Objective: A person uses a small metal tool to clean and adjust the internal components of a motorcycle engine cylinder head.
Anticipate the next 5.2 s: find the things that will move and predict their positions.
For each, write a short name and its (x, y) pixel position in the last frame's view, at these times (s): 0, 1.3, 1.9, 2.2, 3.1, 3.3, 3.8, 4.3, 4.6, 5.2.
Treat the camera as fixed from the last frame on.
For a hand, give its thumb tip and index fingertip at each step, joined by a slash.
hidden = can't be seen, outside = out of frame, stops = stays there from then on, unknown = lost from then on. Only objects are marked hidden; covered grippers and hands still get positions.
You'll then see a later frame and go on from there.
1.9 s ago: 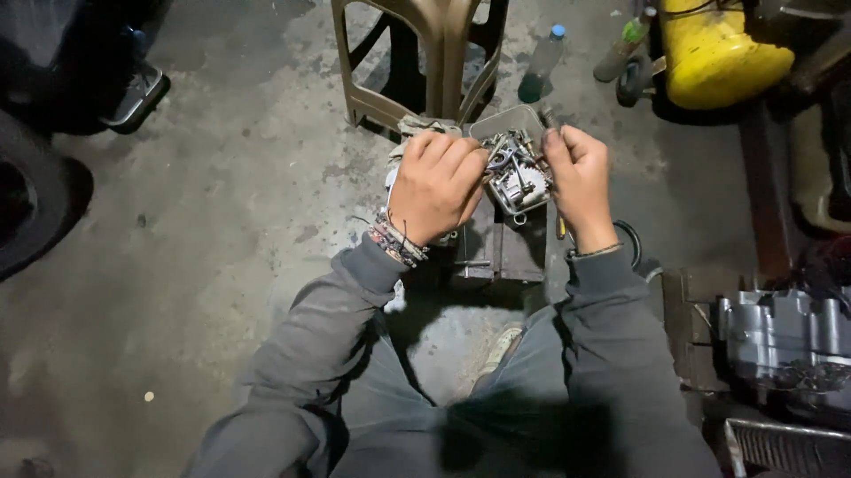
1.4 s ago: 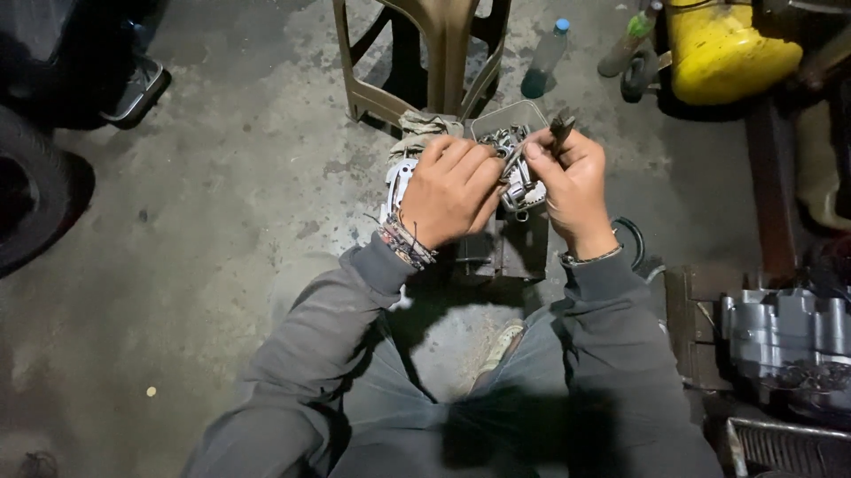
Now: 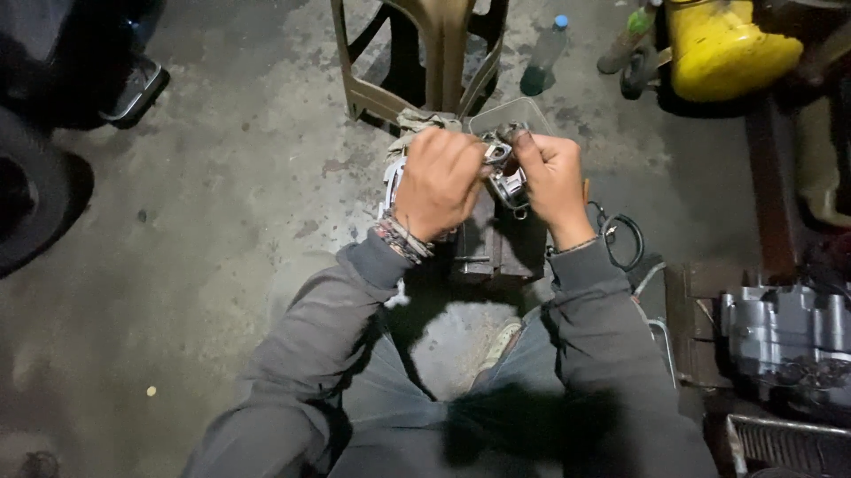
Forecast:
thin metal rod: (489, 150) (510, 153) (503, 159) (484, 149) (484, 152) (478, 145) (487, 156) (489, 151) (486, 147) (484, 156)
small wire brush: (513, 135) (561, 125) (559, 122) (524, 135) (508, 140) (534, 136) (508, 144) (575, 113) (575, 121) (515, 130)
left hand: (489, 168)/(484, 152) (503, 175)/(496, 158) (490, 174)/(501, 192) (479, 167)/(472, 174) (478, 171)/(474, 161) (475, 168)/(472, 155) (488, 172)/(479, 168) (482, 173)/(486, 167) (480, 165)/(481, 158) (480, 173)/(479, 170)
right hand: (524, 134)/(517, 173) (526, 130)/(521, 134) (512, 143)/(500, 144) (528, 136)/(499, 154) (512, 141)/(526, 174) (538, 133)/(537, 170) (509, 142)/(528, 176) (602, 94)/(561, 160) (612, 107)/(555, 178) (519, 125)/(531, 168)

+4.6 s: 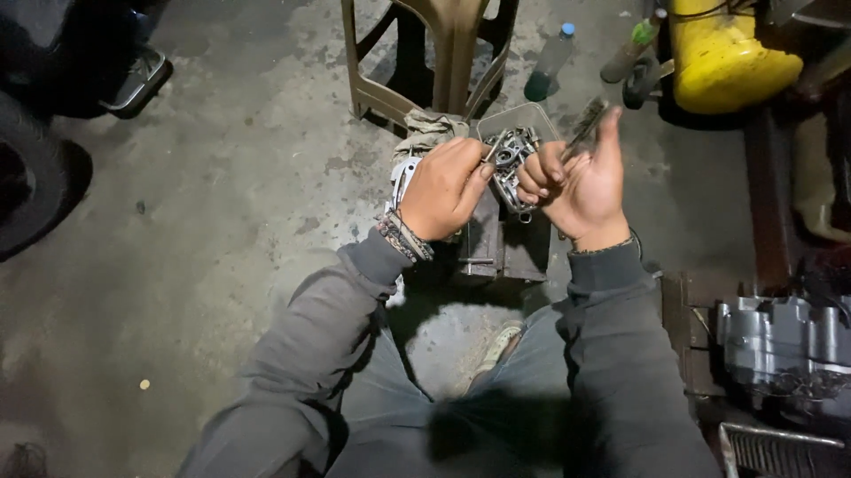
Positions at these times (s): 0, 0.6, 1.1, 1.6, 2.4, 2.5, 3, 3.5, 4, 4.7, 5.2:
thin metal rod: (495, 150) (493, 160) (493, 156) (491, 155) (501, 162) (503, 165) (505, 165) (502, 165) (509, 172) (496, 166) (500, 159)
small wire brush: (585, 127) (522, 134) (519, 149) (518, 137) (530, 134) (516, 147) (524, 140) (541, 143) (526, 139) (518, 149) (542, 142)
left hand: (489, 168)/(489, 161) (488, 176)/(487, 173) (487, 174)/(476, 175) (488, 174)/(482, 170) (502, 174)/(484, 171) (504, 172)/(485, 172) (505, 170)/(484, 175) (502, 170)/(488, 170) (505, 176)/(496, 170) (497, 179)/(494, 172) (484, 159)/(499, 182)
right hand: (622, 115)/(563, 183) (527, 130)/(537, 173) (516, 152)/(525, 177) (521, 136)/(529, 173) (538, 134)/(543, 174) (522, 147)/(528, 182) (527, 140)/(541, 179) (542, 142)/(554, 180) (529, 139)/(548, 181) (523, 151)/(534, 183) (499, 157)/(499, 147)

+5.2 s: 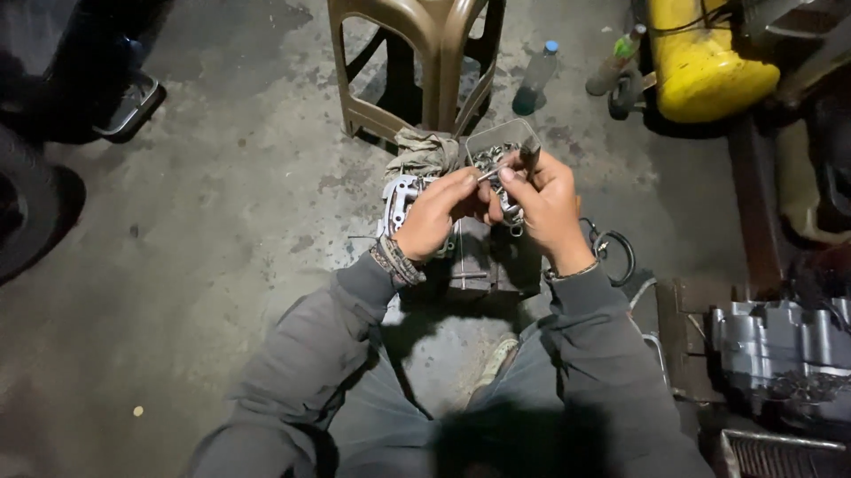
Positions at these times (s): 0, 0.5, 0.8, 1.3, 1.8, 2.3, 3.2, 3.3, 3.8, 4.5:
thin metal rod: (488, 175) (488, 184) (472, 173) (479, 172) (476, 170) (473, 164) (446, 146) (450, 147) (432, 137) (407, 119)
small wire brush: (528, 158) (518, 165) (478, 176) (510, 153) (508, 165) (480, 157) (452, 143) stops
left hand: (473, 176)/(488, 197) (484, 192)/(492, 204) (467, 180)/(472, 197) (467, 182)/(468, 198) (470, 181)/(459, 190) (476, 177)/(462, 183) (447, 161)/(438, 171) (452, 163)/(444, 173) (432, 150)/(426, 160) (403, 134)/(398, 140)
right hand: (487, 174)/(487, 163) (502, 180)/(504, 180) (482, 181)/(492, 186) (513, 152)/(536, 185) (510, 168)/(524, 199) (489, 169)/(492, 206) (477, 196)/(452, 149) stops

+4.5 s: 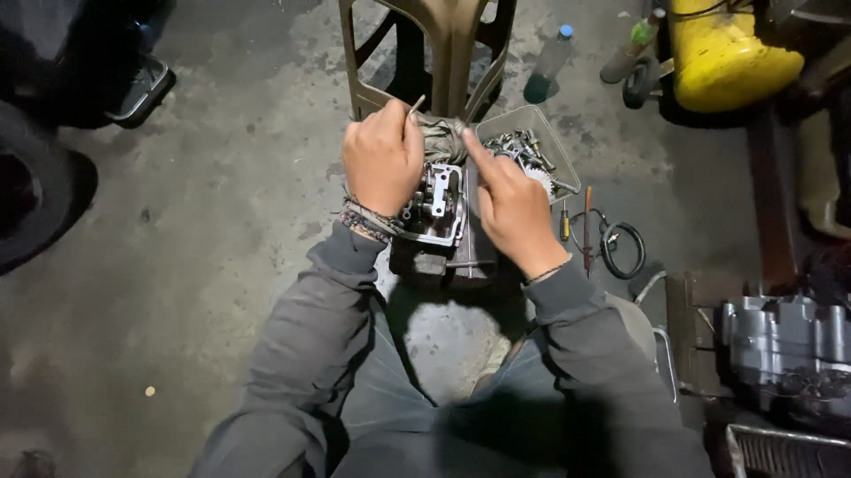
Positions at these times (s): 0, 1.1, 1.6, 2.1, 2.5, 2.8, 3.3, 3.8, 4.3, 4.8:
thin metal rod: (416, 105) (457, 133) (461, 136) (428, 109) (458, 140) (396, 100) (455, 137) (393, 98) (451, 139) (395, 98)
left hand: (412, 120)/(407, 126) (456, 143)/(446, 155) (463, 146)/(453, 155) (418, 119)/(427, 133) (455, 146)/(451, 161) (385, 106)/(398, 133) (452, 154)/(463, 166) (386, 107)/(395, 129) (458, 154)/(463, 171) (390, 115)/(395, 134)

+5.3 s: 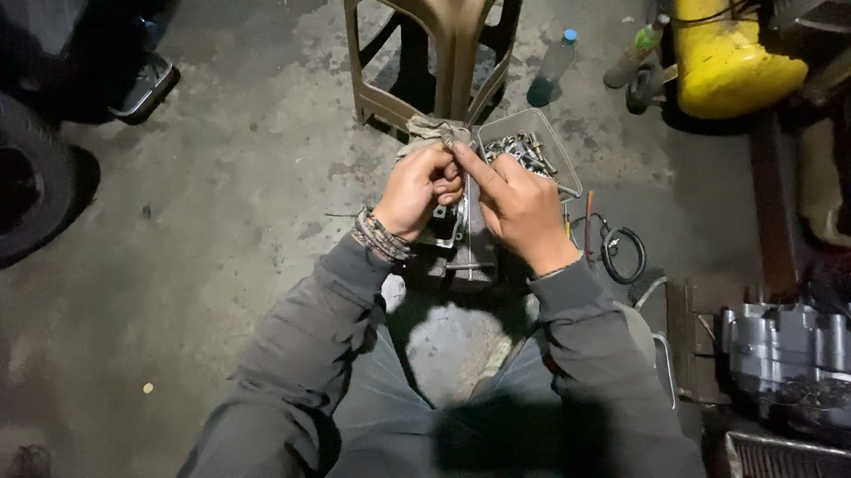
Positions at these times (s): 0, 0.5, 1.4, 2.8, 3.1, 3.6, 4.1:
thin metal rod: (447, 141) (405, 113) (428, 132) (432, 113) (456, 143) (398, 104) (447, 140)
small wire brush: (453, 142) (472, 131) (458, 144) (457, 135) (462, 128) (457, 137) (458, 134)
left hand: (452, 157)/(451, 172) (395, 120)/(397, 145) (424, 141)/(423, 167) (423, 130)/(421, 134) (451, 154)/(446, 156) (394, 123)/(393, 127) (446, 148)/(439, 155)
right hand: (488, 184)/(457, 150) (505, 176)/(477, 137) (485, 189)/(462, 151) (487, 185)/(457, 140) (488, 182)/(465, 134) (484, 191)/(457, 145) (486, 188)/(461, 141)

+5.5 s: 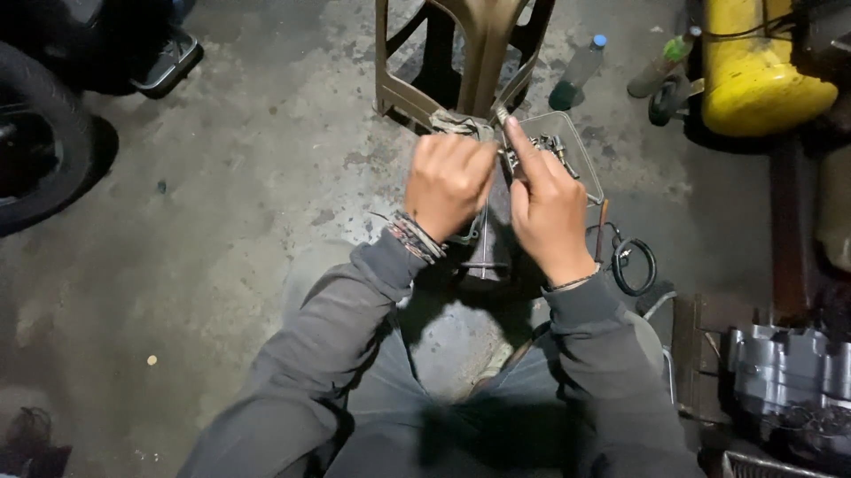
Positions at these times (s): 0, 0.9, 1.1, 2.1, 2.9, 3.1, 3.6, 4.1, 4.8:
thin metal rod: (500, 150) (504, 154) (472, 126) (483, 143) (442, 104) (469, 138) (456, 119) (483, 150) (477, 137)
small wire brush: (504, 122) (505, 120) (490, 129) (490, 126) (484, 136) (484, 133) (477, 135) (485, 132) (490, 132)
left hand: (494, 159)/(492, 149) (498, 158)/(496, 149) (467, 133)/(466, 122) (478, 144)/(478, 137) (435, 119)/(439, 114) (467, 145)/(469, 141) (449, 125)/(449, 123) (483, 160)/(483, 161) (476, 145)/(473, 142)
right hand: (526, 178)/(507, 127) (520, 179)/(504, 128) (513, 187)/(492, 136) (512, 183)/(492, 131) (506, 189)/(485, 141) (506, 187)/(484, 139) (503, 187)/(479, 142) (507, 187)/(485, 139) (512, 183)/(491, 138)

